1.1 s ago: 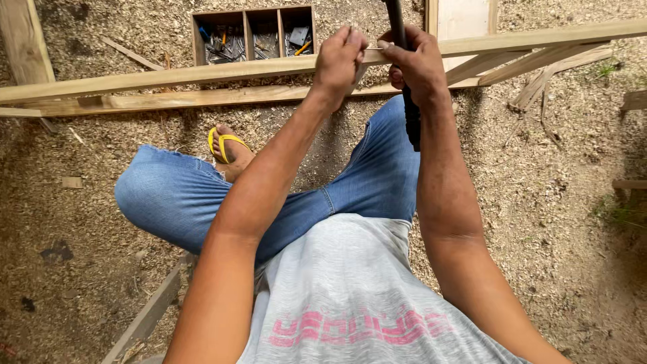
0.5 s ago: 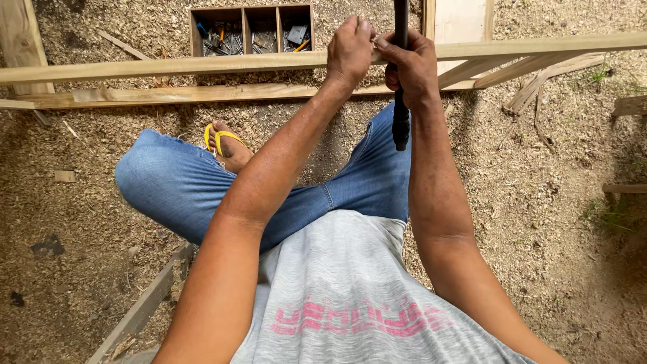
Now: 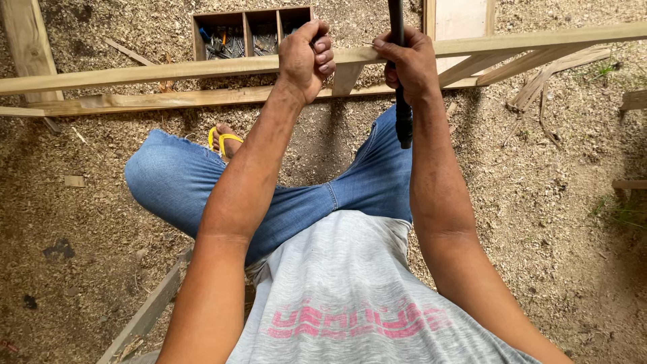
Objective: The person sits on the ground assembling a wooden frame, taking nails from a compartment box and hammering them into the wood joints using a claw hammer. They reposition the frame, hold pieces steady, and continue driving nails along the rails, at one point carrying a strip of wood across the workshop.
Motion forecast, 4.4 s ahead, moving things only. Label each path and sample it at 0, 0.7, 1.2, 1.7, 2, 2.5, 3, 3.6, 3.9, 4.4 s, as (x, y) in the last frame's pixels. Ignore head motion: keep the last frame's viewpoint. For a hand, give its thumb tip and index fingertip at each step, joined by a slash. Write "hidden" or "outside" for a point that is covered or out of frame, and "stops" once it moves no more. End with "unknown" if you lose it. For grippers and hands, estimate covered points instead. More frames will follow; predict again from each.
black claw hammer: (399, 53) (399, 42) (386, 42) (387, 41) (390, 37) (364, 47) (389, 42) (397, 67) (412, 77) (397, 90)
long wooden frame: (339, 56) (320, 56) (310, 59) (316, 55) (316, 53) (309, 58) (301, 60) (299, 63) stops
small metal nail: (371, 47) hidden hidden hidden hidden (337, 47) (359, 44) hidden hidden hidden
left hand: (317, 22)/(322, 31) (343, 73)/(323, 56) (330, 71)/(317, 59) (329, 68)/(318, 56) (328, 70)/(318, 55) (307, 67)/(289, 64) (364, 49)/(364, 35) (349, 42)/(354, 50) (352, 45)/(352, 56) (360, 53)/(350, 60)
right hand: (378, 39)/(381, 43) (376, 34)/(381, 37) (365, 37)/(370, 39) (366, 35)/(373, 40) (369, 33)/(374, 38) (345, 40)/(348, 43) (367, 41)/(370, 40) (390, 60)/(388, 75) (417, 72)/(406, 94) (398, 81)/(395, 102)

